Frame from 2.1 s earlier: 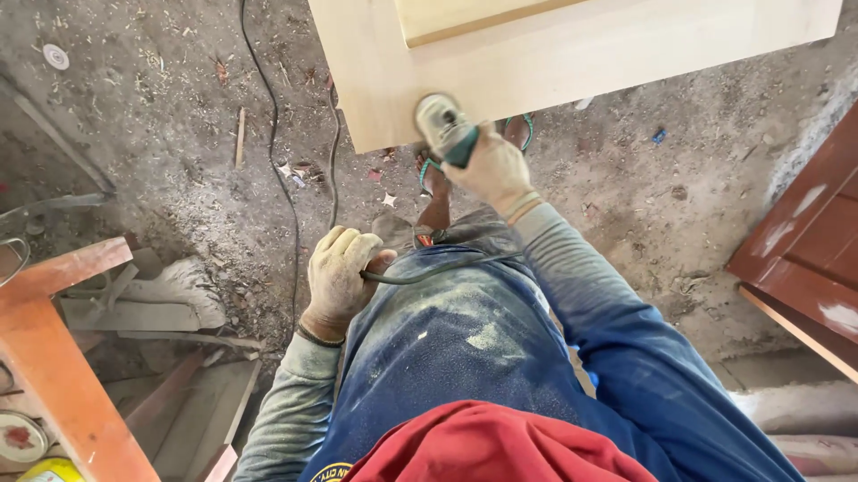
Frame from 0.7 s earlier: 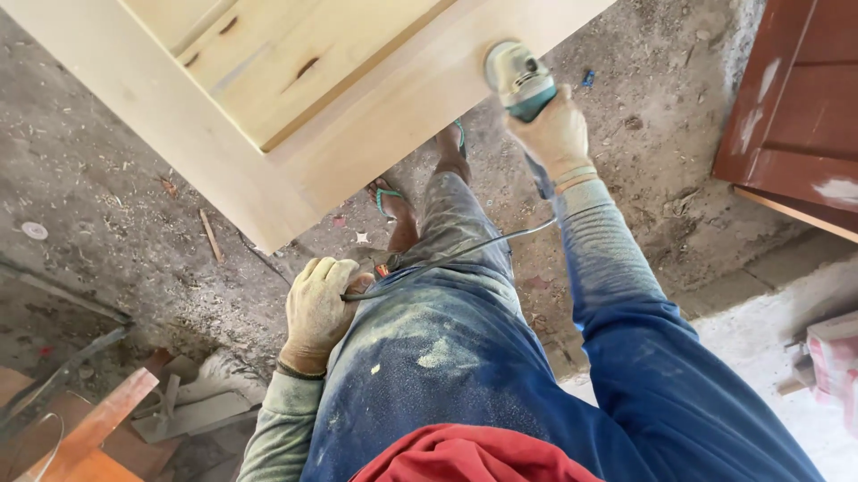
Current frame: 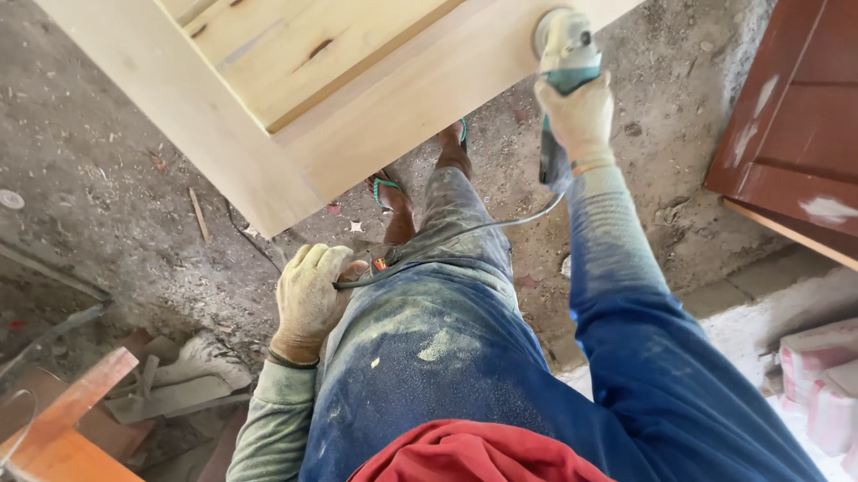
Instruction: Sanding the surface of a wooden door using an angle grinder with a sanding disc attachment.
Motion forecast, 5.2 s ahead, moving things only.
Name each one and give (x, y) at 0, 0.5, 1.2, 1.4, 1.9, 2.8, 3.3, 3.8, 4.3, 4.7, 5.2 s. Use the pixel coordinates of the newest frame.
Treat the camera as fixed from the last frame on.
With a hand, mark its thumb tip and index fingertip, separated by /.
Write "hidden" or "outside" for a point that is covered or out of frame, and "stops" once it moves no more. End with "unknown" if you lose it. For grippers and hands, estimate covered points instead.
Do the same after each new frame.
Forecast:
teal angle grinder with sanding disc: (568, 70) (433, 113) (283, 158) (330, 121) (455, 50) outside (488, 18) (358, 80) (275, 158) (320, 147) (468, 64)
black grinder power cord: (389, 272) (333, 287) (285, 310) (310, 273) (379, 187) (433, 182) (386, 208) (296, 295) (237, 336) (280, 279) (392, 182)
left hand: (365, 266)/(347, 257) (311, 270)/(295, 268) (262, 285)/(248, 284) (284, 251)/(267, 247) (347, 168)/(314, 129) (393, 181)/(368, 138) (345, 193)/(330, 171) (244, 294)/(252, 290) (163, 324)/(176, 311) (219, 245)/(219, 219) (380, 156)/(349, 113)
right hand: (547, 85)/(586, 76) (421, 139)/(464, 115) (293, 181)/(313, 141) (331, 149)/(357, 107) (445, 81)/(485, 46) (591, 0)/outside (469, 44)/(508, 23) (346, 108)/(385, 78) (280, 182)/(304, 144) (328, 173)/(349, 136) (459, 93)/(496, 59)

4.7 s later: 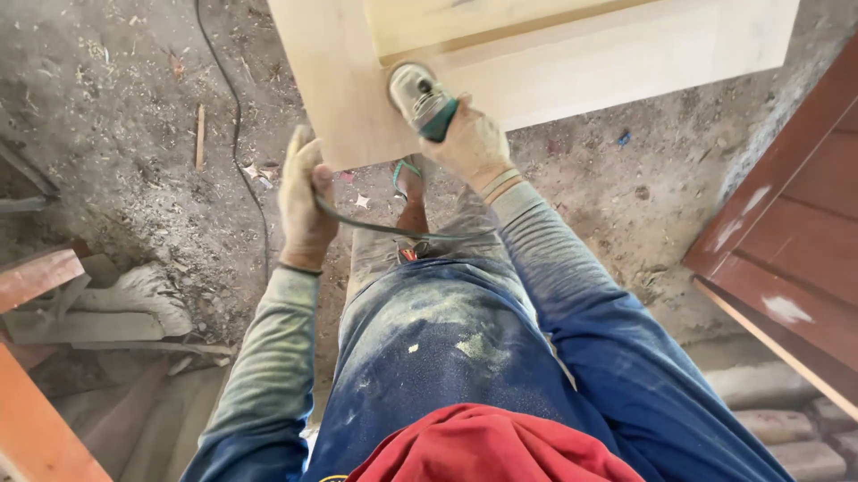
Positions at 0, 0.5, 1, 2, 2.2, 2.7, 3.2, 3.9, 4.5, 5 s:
teal angle grinder with sanding disc: (430, 111) (594, 90) (739, 78) (425, 111) (434, 139) (599, 117) (717, 104) (456, 105) (609, 151) (766, 145)
black grinder power cord: (355, 222) (478, 171) (497, 173) (409, 182) (407, 185) (466, 185) (481, 174) (436, 161) (503, 189) (535, 189)
left hand: (317, 165)/(318, 140) (476, 143)/(467, 90) (488, 148)/(483, 95) (407, 114)/(373, 57) (407, 123)/(376, 73) (466, 152)/(453, 107) (475, 151)/(470, 105) (439, 107)/(409, 48) (501, 154)/(488, 110) (529, 162)/(524, 116)
right hand: (428, 139)/(460, 112) (576, 113)/(621, 96) (709, 84)/(747, 84) (428, 137)/(459, 112) (438, 165)/(464, 136) (579, 136)/(621, 127) (712, 86)/(735, 91) (458, 138)/(491, 111) (596, 170)/(632, 159) (737, 147)/(771, 157)

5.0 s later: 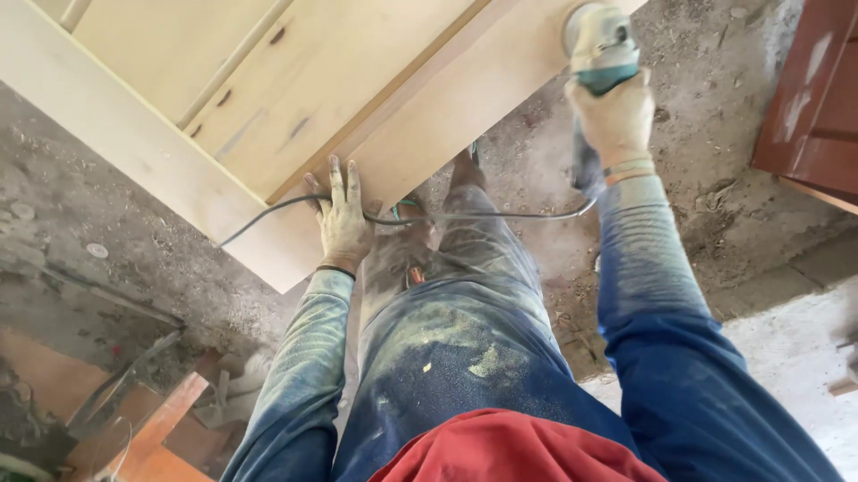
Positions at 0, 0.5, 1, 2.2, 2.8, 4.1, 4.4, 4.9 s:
teal angle grinder with sanding disc: (603, 67) (441, 97) (318, 175) outside outside (349, 220) (305, 186) (276, 178)
black grinder power cord: (399, 221) (329, 239) (253, 276) (439, 65) outside (338, 302) (368, 267) (341, 193)
left hand: (380, 200)/(350, 162) (314, 205)/(264, 168) (225, 243)/(172, 205) outside outside (317, 304)/(313, 309) (345, 275)/(347, 278) (401, 128)/(396, 111)
right hand: (573, 86)/(620, 75) (433, 125)/(475, 94) (321, 197)/(350, 165) outside outside (365, 220)/(332, 202) (324, 196)/(301, 184) (274, 195)/(261, 184)

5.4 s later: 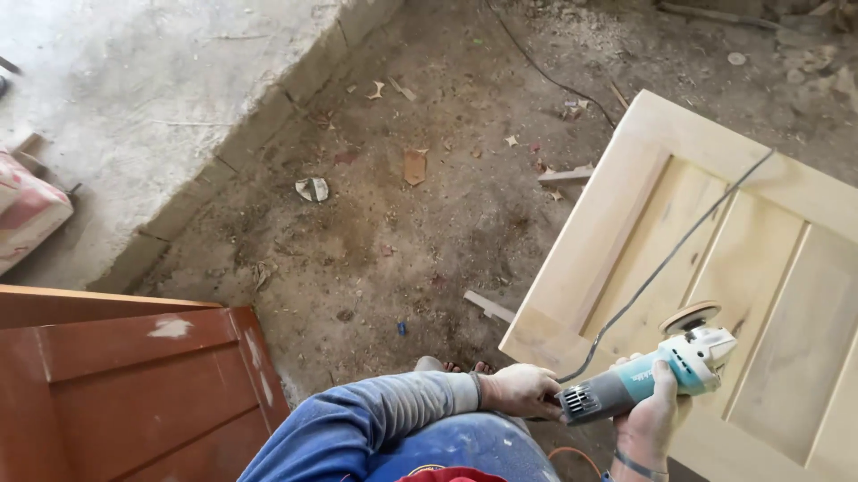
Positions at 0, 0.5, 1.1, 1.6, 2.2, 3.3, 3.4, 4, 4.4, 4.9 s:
teal angle grinder with sanding disc: (653, 372) (637, 366) (684, 401) outside outside outside outside outside outside outside
black grinder power cord: (597, 341) (593, 344) (651, 366) (724, 341) (797, 90) outside outside outside outside (809, 52)
left hand: (558, 423)/(554, 408) (544, 412)/(534, 398) (574, 445)/(582, 414) (771, 280)/(785, 254) outside outside outside outside outside (849, 12)/(820, 17)
right hand: (660, 361)/(663, 351) (646, 354)/(642, 343) (704, 393)/(701, 376) outside outside outside outside outside outside (637, 160)/(627, 174)

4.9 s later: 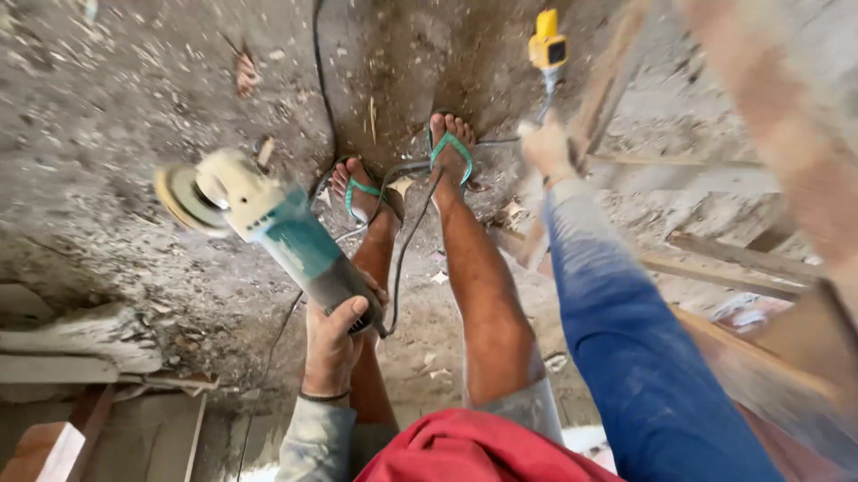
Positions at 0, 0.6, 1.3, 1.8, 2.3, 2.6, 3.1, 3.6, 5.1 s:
teal angle grinder with sanding disc: (288, 238) (317, 217) (283, 222) (288, 220) (298, 213) (300, 226) (287, 245) (287, 285) outside
black grinder power cord: (405, 248) (408, 213) (360, 208) (351, 199) (361, 193) (358, 198) (337, 200) (373, 260) outside
yellow extension socket with plug: (547, 46) (524, 37) (501, 64) (491, 58) (488, 50) (504, 11) outside outside outside
left hand: (362, 302)/(364, 278) (383, 288)/(384, 262) (354, 294)/(359, 266) (360, 297)/(364, 267) (369, 296)/(376, 271) (366, 296)/(365, 270) (355, 303)/(356, 284) (363, 366)/(344, 336) outside
right hand: (527, 127)/(546, 114) (531, 69)/(536, 74) (528, 96)/(533, 102) (517, 91)/(525, 99) (507, 85)/(520, 94) (527, 41)/(521, 56) outside/(516, 9) (446, 192)/(441, 191) unknown

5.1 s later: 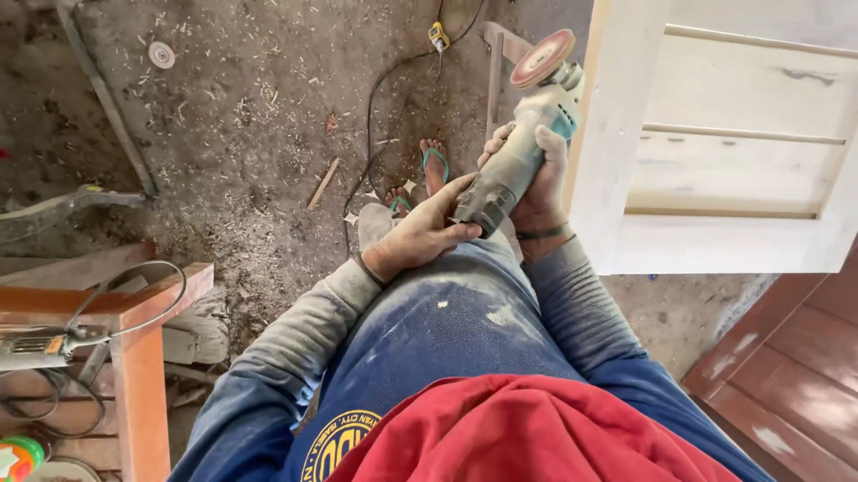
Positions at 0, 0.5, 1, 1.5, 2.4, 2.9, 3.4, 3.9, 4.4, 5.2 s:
teal angle grinder with sanding disc: (523, 150) (547, 139) outside outside outside outside outside (703, 181) (646, 157) (634, 124)
black grinder power cord: (449, 225) (431, 227) (452, 164) (656, 131) (803, 109) (798, 153) (764, 222) (725, 236) (688, 238) (679, 236)
left hand: (476, 233)/(480, 178) (430, 243)/(441, 204) (345, 48)/(336, 57) outside (801, 68)/(800, 42) (756, 109)/(768, 94) (707, 210)/(717, 200) (731, 239)/(742, 229) (699, 239)/(708, 231) (671, 236)/(683, 229)
right hand: (543, 130)/(512, 128) (586, 119)/(545, 109) outside outside outside outside outside (721, 195)/(709, 163) (663, 174)/(658, 141) (635, 145)/(640, 108)

